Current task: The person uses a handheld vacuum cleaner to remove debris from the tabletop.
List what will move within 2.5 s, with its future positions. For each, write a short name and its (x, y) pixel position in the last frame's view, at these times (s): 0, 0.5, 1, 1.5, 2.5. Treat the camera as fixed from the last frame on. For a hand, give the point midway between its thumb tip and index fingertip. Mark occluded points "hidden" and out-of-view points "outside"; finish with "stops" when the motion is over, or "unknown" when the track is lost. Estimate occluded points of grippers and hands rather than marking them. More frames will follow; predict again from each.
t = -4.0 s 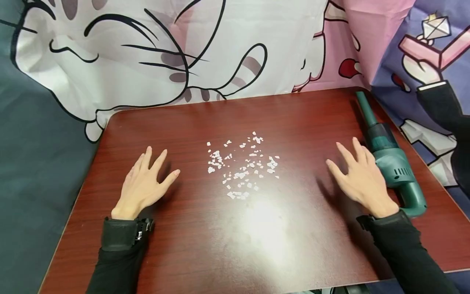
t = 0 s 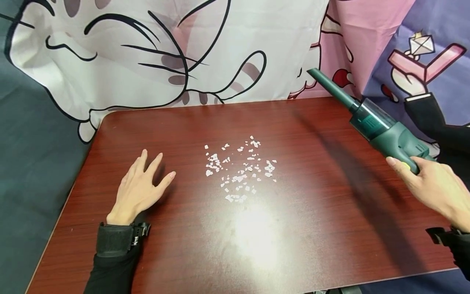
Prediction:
green handheld vacuum cleaner: (383, 133) (382, 139) (372, 142) (376, 141) (382, 137)

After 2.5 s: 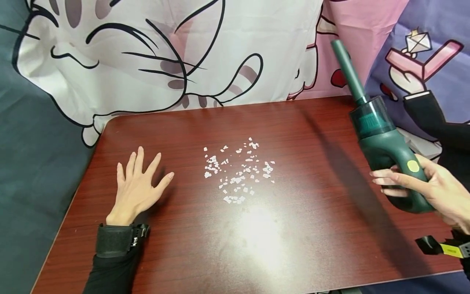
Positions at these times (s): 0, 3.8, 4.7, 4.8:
green handheld vacuum cleaner: (377, 136) (361, 173) (347, 157) (346, 156)
left hand: (160, 165) (133, 173) unknown
right hand: (383, 171) (386, 201) (364, 173) (364, 170)

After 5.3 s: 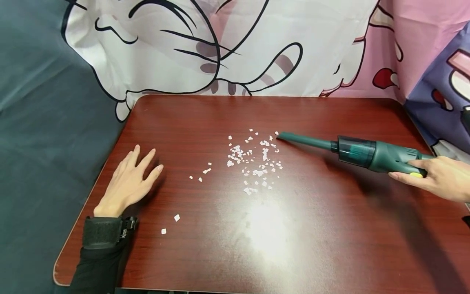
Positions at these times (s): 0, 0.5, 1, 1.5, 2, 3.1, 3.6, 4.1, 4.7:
green handheld vacuum cleaner: (373, 155) (365, 150) (374, 162) (382, 171) (393, 186) (399, 211) (396, 217) (390, 216) (370, 210)
right hand: (391, 169) (381, 160) (398, 177) (406, 189) (423, 207) (435, 237) (435, 240) (428, 238) (407, 230)

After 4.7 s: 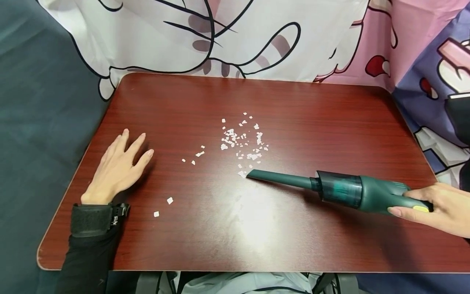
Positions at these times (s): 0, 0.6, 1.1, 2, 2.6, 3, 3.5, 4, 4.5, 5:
green handheld vacuum cleaner: (361, 193) (350, 184) (372, 186) (373, 173) (367, 166) (363, 164) (365, 161) (359, 155) (354, 150) (348, 146)
right hand: (395, 211) (383, 200) (404, 199) (401, 183) (394, 175) (391, 173) (390, 169) (379, 162) (373, 159) (367, 154)

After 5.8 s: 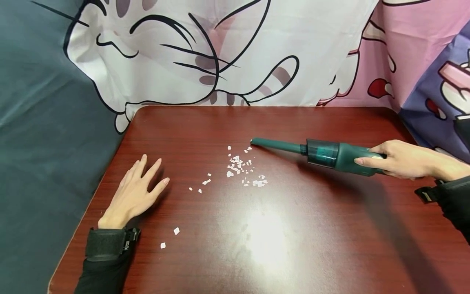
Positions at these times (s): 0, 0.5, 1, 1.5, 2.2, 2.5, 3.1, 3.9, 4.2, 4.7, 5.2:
green handheld vacuum cleaner: (339, 156) (342, 163) (333, 163) (340, 167) (353, 174) (353, 178) (366, 189) (376, 204) (371, 205) (366, 193) (370, 195)
right hand: (356, 165) (362, 171) (354, 172) (363, 175) (375, 183) (377, 186) (391, 198) (405, 214) (402, 216) (394, 204) (396, 204)

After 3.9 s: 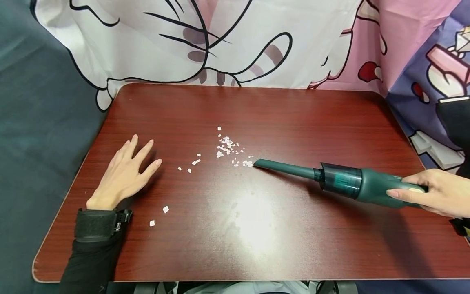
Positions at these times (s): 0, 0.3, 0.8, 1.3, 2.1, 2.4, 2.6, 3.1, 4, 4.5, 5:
green handheld vacuum cleaner: (361, 185) (356, 185) (352, 174) (356, 176) (329, 159) (327, 155) (325, 154) (320, 152) (314, 146) (307, 140) (311, 143)
right hand: (387, 193) (384, 195) (378, 184) (380, 184) (352, 166) (350, 164) (348, 162) (342, 159) (337, 153) (328, 146) (332, 150)

